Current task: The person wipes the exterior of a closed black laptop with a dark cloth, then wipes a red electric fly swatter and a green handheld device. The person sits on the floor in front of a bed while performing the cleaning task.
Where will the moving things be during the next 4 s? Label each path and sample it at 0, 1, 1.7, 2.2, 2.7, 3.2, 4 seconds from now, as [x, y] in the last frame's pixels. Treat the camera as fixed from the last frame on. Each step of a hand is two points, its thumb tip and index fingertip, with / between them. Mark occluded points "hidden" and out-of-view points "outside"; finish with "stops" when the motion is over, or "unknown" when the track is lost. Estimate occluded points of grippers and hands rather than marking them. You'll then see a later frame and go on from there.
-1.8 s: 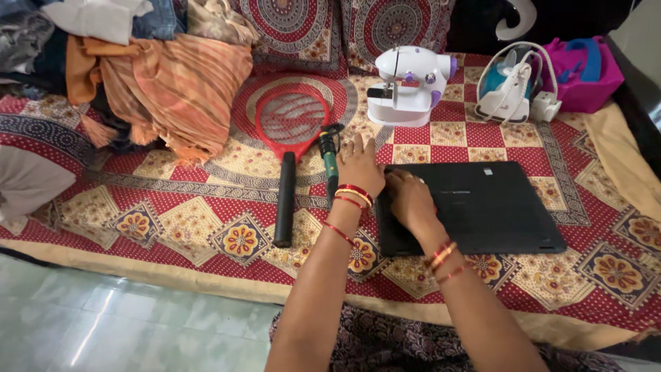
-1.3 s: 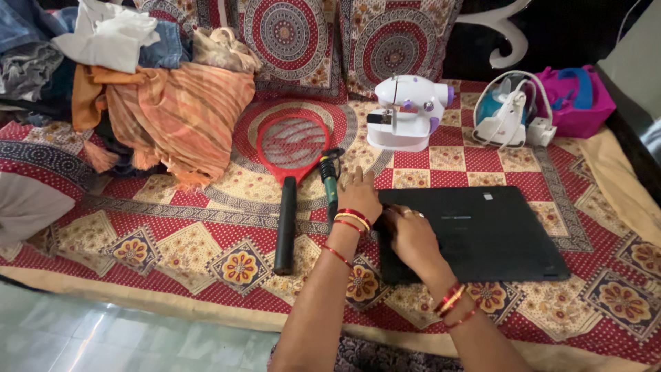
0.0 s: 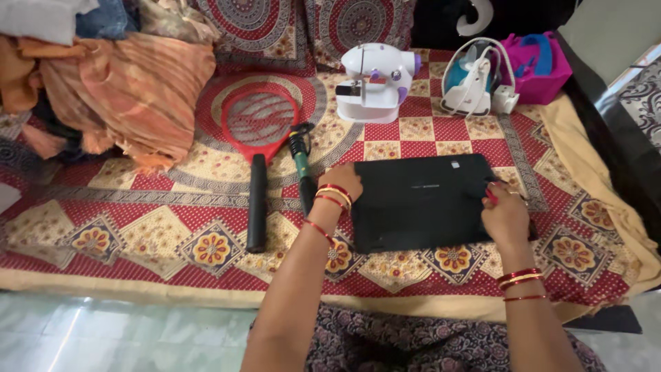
black Dell laptop: [434, 203] [435, 199] [446, 157] [450, 141] [426, 135] [439, 135] [444, 140]
dark cloth with red trim: [483, 190] [425, 224] [454, 138] [412, 106] [381, 111] [374, 117] [379, 125]
left hand: [360, 177]/[350, 171] [362, 186]/[359, 175] [370, 158]/[374, 153] [385, 157]/[362, 133] [372, 147]/[358, 134] [376, 154]/[366, 138] [376, 163]/[369, 148]
right hand: [488, 197]/[489, 185] [429, 250]/[422, 219] [466, 162]/[458, 143] [422, 124]/[417, 90] [387, 132]/[385, 101] [376, 137]/[379, 107] [382, 142]/[382, 114]

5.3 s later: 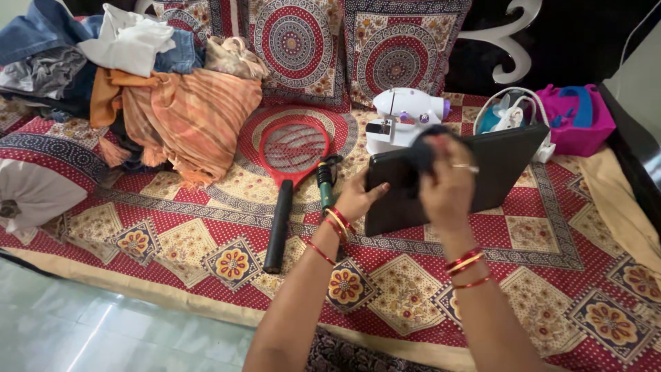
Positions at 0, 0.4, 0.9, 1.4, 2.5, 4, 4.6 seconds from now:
dark cloth with red trim: [426, 151] [461, 158] [499, 144] [464, 157] [393, 206] [379, 228] [445, 212]
right hand: [428, 170]/[429, 139] [449, 171]/[470, 146] [487, 158]/[506, 137] [454, 168]/[472, 150] [392, 217]/[395, 196] [366, 231]/[389, 216] [437, 210]/[462, 201]

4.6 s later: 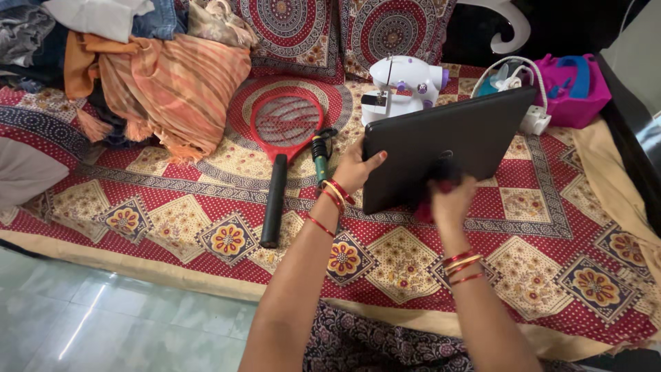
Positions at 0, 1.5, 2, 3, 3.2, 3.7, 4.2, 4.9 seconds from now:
black Dell laptop: [444, 149] [452, 157] [440, 162] [469, 138] [451, 140] [438, 138] stops
dark cloth with red trim: [439, 184] [521, 105] [525, 107] [475, 52] [434, 61] [515, 75] [414, 77] [426, 73]
left hand: [385, 154]/[381, 137] [399, 155]/[387, 136] [487, 115]/[485, 108] [426, 131]/[406, 119] [402, 137]/[389, 124] [387, 134]/[376, 129] [378, 130]/[375, 139] [373, 128]/[374, 134]
right hand: [431, 182]/[456, 173] [517, 125]/[523, 94] [513, 131]/[525, 101] [456, 96]/[457, 50] [420, 100]/[419, 52] [513, 96]/[528, 54] [419, 110]/[425, 65] [428, 106]/[436, 63]

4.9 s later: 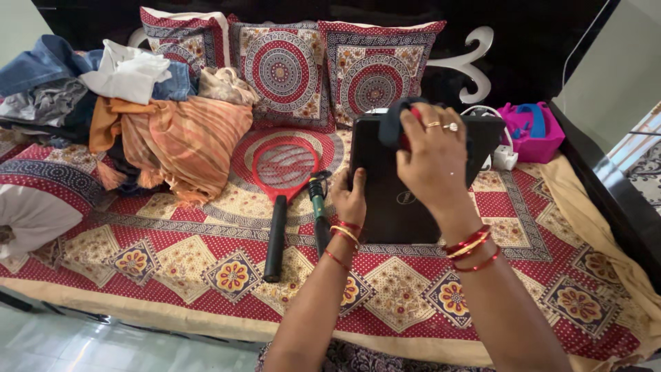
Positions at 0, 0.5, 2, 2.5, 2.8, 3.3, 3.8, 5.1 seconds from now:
black Dell laptop: [416, 178] [411, 178] [412, 179] [411, 180] [411, 180] [408, 178] [411, 183] [405, 193]
dark cloth with red trim: [401, 122] [488, 143] [438, 241] [481, 143] [426, 130] [426, 130] [439, 115] [447, 152]
left hand: [361, 169]/[362, 175] [359, 170]/[359, 179] [360, 170]/[361, 176] [361, 172]/[363, 172] [360, 171]/[362, 176] [360, 171]/[360, 176] [480, 154]/[477, 112] [457, 150]/[434, 122]
right hand: [405, 148]/[407, 114] [484, 138]/[507, 112] [443, 225]/[444, 219] [481, 127]/[498, 100] [401, 138]/[391, 108] [415, 140]/[420, 102] [446, 130]/[464, 79] [472, 137]/[467, 117]

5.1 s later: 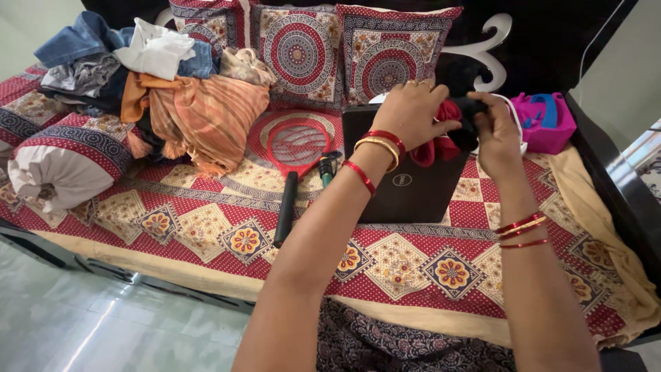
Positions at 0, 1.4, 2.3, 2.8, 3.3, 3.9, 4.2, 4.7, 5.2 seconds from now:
black Dell laptop: [408, 165] [434, 155] [446, 149] [489, 158] [504, 168] [454, 191] [453, 189] [452, 182] [451, 182]
dark cloth with red trim: [449, 126] [393, 159] [414, 154] [396, 187] [408, 167] [386, 174] [383, 179] [382, 202] [388, 153]
left hand: [458, 124]/[439, 98] [383, 161]/[373, 151] [410, 156]/[396, 137] [393, 190]/[382, 175] [404, 170]/[399, 157] [382, 175]/[377, 161] [379, 181]/[376, 167] [374, 204]/[369, 196] [382, 158]/[372, 137]
right hand: [475, 114]/[471, 94] [481, 109]/[475, 106] [504, 114]/[505, 111] [577, 140]/[579, 135] [609, 183]/[615, 173] [528, 197]/[533, 188] [466, 159]/[476, 138] [446, 153]/[444, 150] [445, 152]/[444, 147]

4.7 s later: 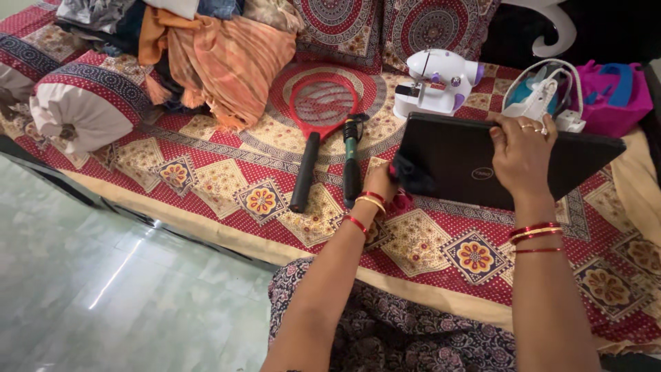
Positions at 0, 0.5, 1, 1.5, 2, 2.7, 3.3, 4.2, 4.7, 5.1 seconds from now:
dark cloth with red trim: [409, 176] [424, 123] [393, 112] [396, 166] [407, 121] [404, 112] [505, 107] [465, 126] [554, 161] [499, 134]
left hand: [400, 177]/[395, 168] [416, 128]/[407, 103] [389, 133]/[378, 100] [391, 154]/[389, 158] [414, 122]/[397, 113] [405, 113]/[403, 122] [518, 121]/[517, 100] [451, 140]/[443, 113] [466, 157]/[443, 112] [454, 148]/[441, 114]
right hand: [493, 129]/[492, 124] [493, 127]/[492, 121] [491, 123]/[489, 119] [492, 124]/[489, 121] [492, 125]/[489, 120] [492, 124]/[490, 120] [539, 112]/[531, 90] [448, 131]/[473, 106] [544, 131]/[550, 128] [470, 137]/[480, 118]

